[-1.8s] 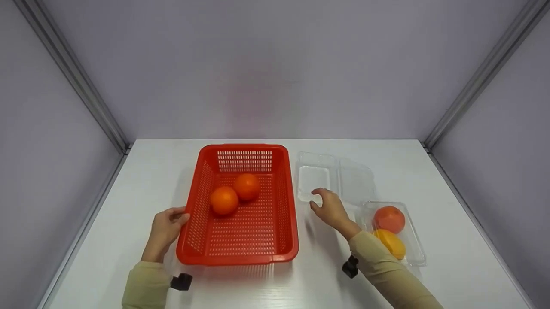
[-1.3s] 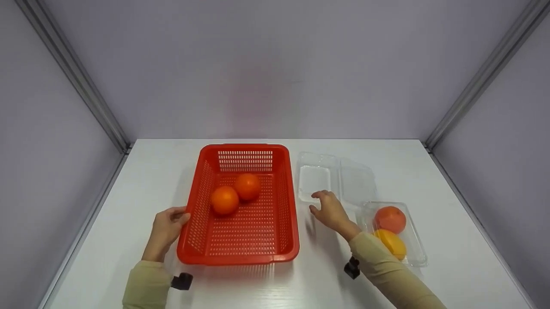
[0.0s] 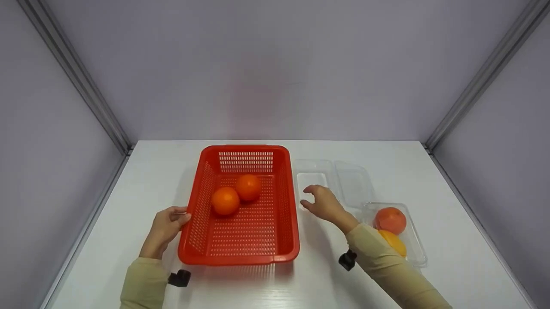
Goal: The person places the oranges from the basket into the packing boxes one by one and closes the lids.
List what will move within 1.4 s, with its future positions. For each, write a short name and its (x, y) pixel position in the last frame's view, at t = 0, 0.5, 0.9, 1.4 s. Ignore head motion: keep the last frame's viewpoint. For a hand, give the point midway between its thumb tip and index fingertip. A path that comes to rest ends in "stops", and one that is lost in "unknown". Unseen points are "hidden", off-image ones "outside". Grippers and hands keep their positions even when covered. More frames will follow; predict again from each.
right hand: (304, 196) (297, 189) (290, 185) (273, 179)

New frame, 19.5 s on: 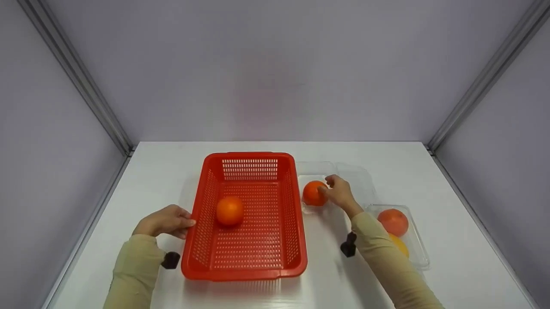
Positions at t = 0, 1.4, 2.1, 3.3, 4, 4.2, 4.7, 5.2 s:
right hand: (323, 182) (319, 177) (312, 176) (303, 174) (297, 172) (295, 172) (289, 172) (282, 170)

